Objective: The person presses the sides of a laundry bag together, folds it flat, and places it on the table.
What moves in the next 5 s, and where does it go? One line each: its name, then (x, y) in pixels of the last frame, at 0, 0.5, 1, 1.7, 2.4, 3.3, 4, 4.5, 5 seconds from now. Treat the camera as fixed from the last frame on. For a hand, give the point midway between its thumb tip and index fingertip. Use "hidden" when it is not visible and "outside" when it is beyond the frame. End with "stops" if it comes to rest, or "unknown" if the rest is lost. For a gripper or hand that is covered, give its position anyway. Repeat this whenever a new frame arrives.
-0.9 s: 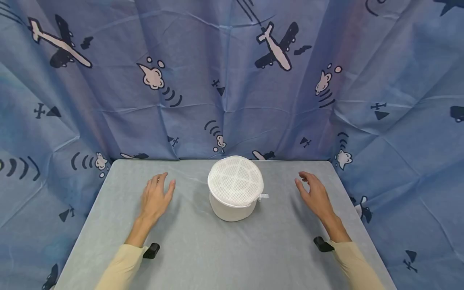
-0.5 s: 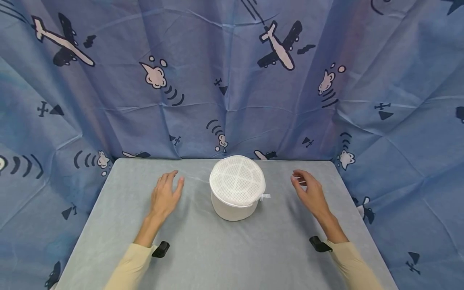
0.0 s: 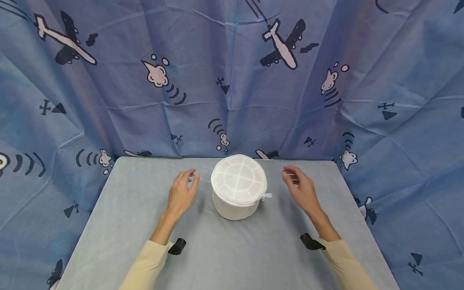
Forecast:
left hand: (206, 172) (214, 170) (221, 173) (224, 176) (223, 178) (224, 185) (224, 189) (227, 185) (233, 192)
right hand: (291, 171) (281, 169) (272, 171) (268, 174) (265, 178) (263, 183) (263, 186) (261, 186) (255, 193)

